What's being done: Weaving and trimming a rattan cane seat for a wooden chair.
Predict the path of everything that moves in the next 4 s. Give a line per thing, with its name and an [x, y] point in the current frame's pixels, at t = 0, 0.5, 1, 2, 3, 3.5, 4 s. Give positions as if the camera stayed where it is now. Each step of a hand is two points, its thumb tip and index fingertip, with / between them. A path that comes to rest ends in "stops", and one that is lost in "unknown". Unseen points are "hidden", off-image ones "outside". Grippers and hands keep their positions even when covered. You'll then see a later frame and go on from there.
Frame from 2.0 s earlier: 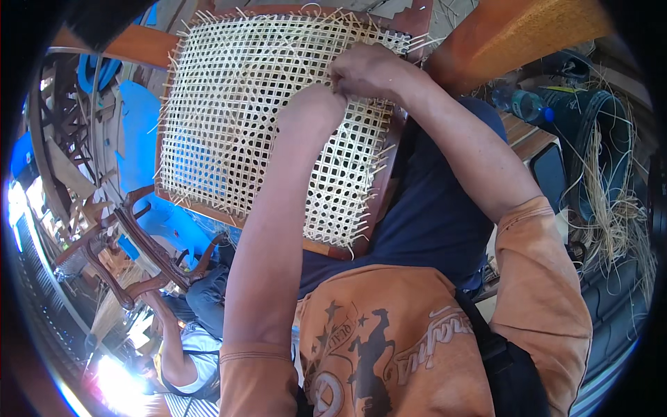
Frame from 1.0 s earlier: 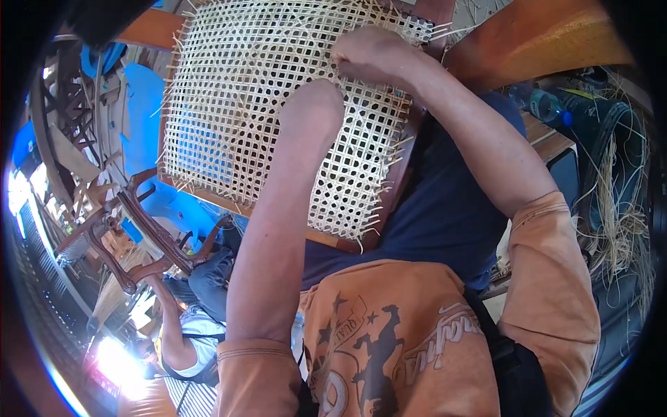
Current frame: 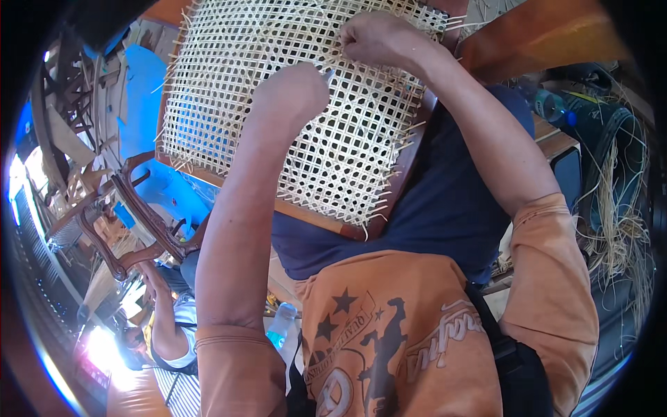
small metal weaving tool: [327, 76] hidden hidden [315, 84] [290, 89] [315, 64] [311, 70]
thin rattan strand: [337, 60] hidden hidden [323, 68] hidden hidden hidden
left hand: [317, 79]/[300, 98] [339, 81]/[325, 90] [329, 85]/[317, 92] [305, 91]/[286, 98] [289, 94]/[275, 101] [333, 82]/[310, 85] [305, 87]/[301, 89]
right hand: [351, 54]/[348, 48] [357, 52]/[351, 50] [355, 51]/[355, 52] [336, 53]/[333, 54] [358, 31]/[356, 22] [351, 36]/[344, 24] [349, 55]/[349, 46]

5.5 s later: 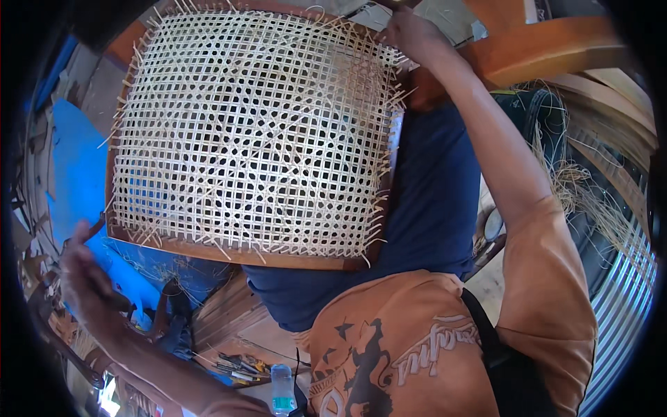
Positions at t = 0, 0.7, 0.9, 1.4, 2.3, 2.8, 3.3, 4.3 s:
small metal weaving tool: hidden [286, 129] [294, 116] [294, 109] [289, 135] [285, 139] [258, 139] hidden
thin rattan strand: hidden [303, 109] [301, 121] [298, 150] hidden hidden [289, 116] [243, 244]
left hand: [65, 252]/[81, 229] [270, 142]/[263, 140] [286, 131]/[275, 128] [298, 124]/[293, 139] [294, 144]/[278, 152] [283, 147]/[275, 156] [276, 144]/[273, 148] [245, 258]/[250, 261]
right hand: [390, 31]/[389, 30] [398, 45]/[397, 38] [409, 50]/[408, 51] [472, 137]/[473, 149] [402, 37]/[409, 44] [402, 33]/[409, 41] [467, 59]/[467, 53] [317, 112]/[338, 84]

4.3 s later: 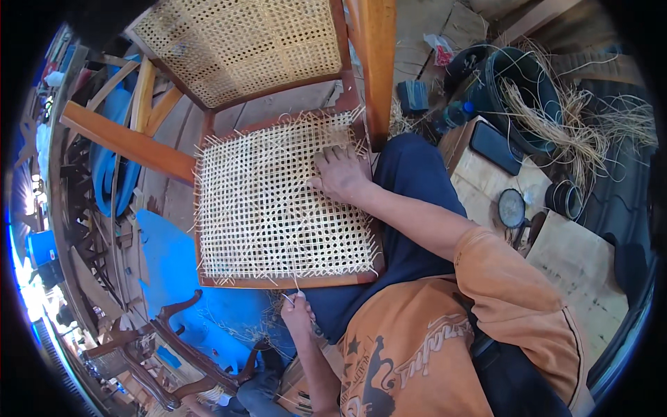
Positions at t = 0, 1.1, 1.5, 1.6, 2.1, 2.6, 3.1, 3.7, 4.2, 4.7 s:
small metal weaving tool: hidden hidden hidden hidden hidden [294, 205] [282, 223] [268, 246] [294, 207] [291, 211]
thin rattan strand: [296, 284] [290, 290] [295, 295] [292, 299] [290, 243] [291, 187] hidden hidden [292, 196] [289, 200]
left hand: [299, 294]/[303, 296] [294, 297]/[298, 301] [296, 307]/[300, 312] [291, 319]/[291, 322] [250, 266]/[252, 267] [295, 205]/[298, 212] [295, 206]/[295, 223] [270, 244]/[265, 260] [290, 211]/[285, 227] [296, 209]/[293, 222]
right hand: [312, 180]/[322, 156] [308, 190]/[315, 166] [308, 196]/[308, 182] [292, 246]/[290, 237] [256, 164]/[247, 167] [292, 172]/[297, 171] [300, 168]/[302, 168] [279, 200]/[279, 192] [296, 188]/[299, 186] [297, 187]/[301, 188]

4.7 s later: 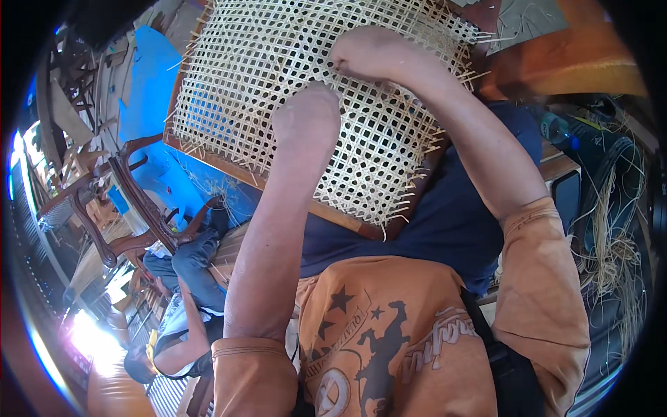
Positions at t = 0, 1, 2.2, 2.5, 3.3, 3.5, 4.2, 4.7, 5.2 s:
small metal weaving tool: [322, 92] [308, 95] hidden hidden [313, 79] [264, 108] [282, 84] [274, 117] [217, 159]
thin rattan strand: [327, 77] [313, 83] hidden hidden [328, 74] [332, 74] [351, 72] [369, 61] [286, 117]
left hand: [330, 95]/[316, 107] [299, 99]/[283, 111] [320, 94]/[301, 106] [319, 91]/[298, 102] [315, 94]/[299, 100] [262, 122]/[255, 125] [303, 100]/[317, 105] [270, 134]/[264, 141] [214, 167]/[212, 167]
right hand: [348, 68]/[352, 71] [323, 74]/[334, 70] [327, 77]/[327, 71] [324, 82]/[322, 74] [331, 81]/[332, 75] [334, 76]/[338, 71] [372, 59]/[365, 73] [406, 47]/[402, 39] [369, 79]/[374, 70]

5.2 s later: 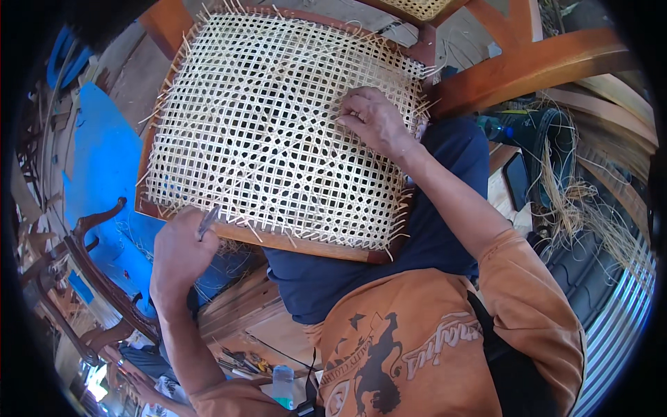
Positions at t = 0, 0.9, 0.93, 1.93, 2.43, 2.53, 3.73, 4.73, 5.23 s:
small metal weaving tool: [208, 221] [295, 179] [285, 185] [291, 149] [218, 175] [241, 165] [223, 186] stops
thin rattan strand: [276, 167] hidden hidden [292, 131] [231, 163] [255, 144] hidden hidden hidden
left hand: [207, 230]/[203, 230] [304, 136]/[304, 144] [301, 138]/[298, 148] [287, 148]/[269, 159] [218, 182]/[200, 198] [237, 179]/[219, 189] [214, 195]/[207, 211] [261, 168]/[252, 174] [221, 188]/[205, 204]
right hand: [342, 122]/[347, 113] [308, 102]/[298, 100] [297, 112]/[291, 107] [304, 124]/[302, 123] [242, 159]/[244, 157] [269, 141]/[279, 141] [281, 141]/[282, 133] [275, 138]/[271, 138] [275, 146]/[269, 147]

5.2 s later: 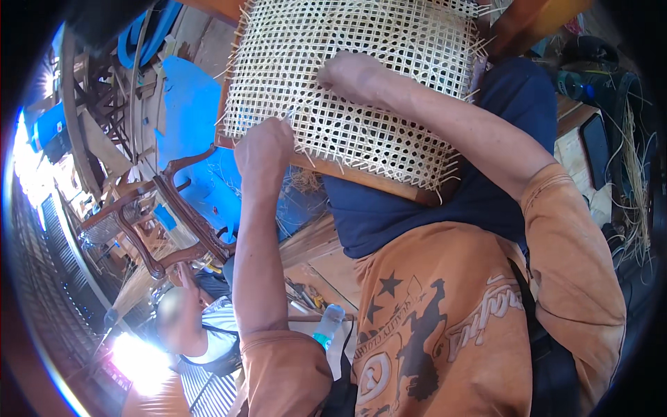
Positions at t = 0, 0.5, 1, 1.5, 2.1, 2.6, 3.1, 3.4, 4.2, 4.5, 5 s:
small metal weaving tool: [289, 118] [307, 113] [285, 114] [262, 117] hidden hidden hidden [268, 129] [293, 99] [309, 100] [277, 124]
thin rattan strand: hidden hidden hidden [268, 111] hidden hidden hidden [298, 102] [347, 80] [351, 78] [323, 91]
left hand: [283, 122]/[273, 136] [297, 118]/[290, 125] [307, 108]/[302, 119] [257, 124]/[250, 138] [301, 115]/[297, 121] [303, 116]/[296, 122] [304, 109]/[293, 116] [267, 135]/[259, 146] [306, 101]/[320, 99] [304, 117]/[300, 124] [274, 138]/[270, 143]
right hand: [335, 87]/[331, 87] [319, 85]/[318, 88] [330, 100]/[324, 96] [274, 108]/[282, 110] [311, 90]/[310, 90] [310, 93]/[307, 90] [312, 99]/[310, 91] [322, 50]/[341, 59] [361, 77]/[367, 65] [381, 66]/[377, 59] [382, 71]/[377, 65]

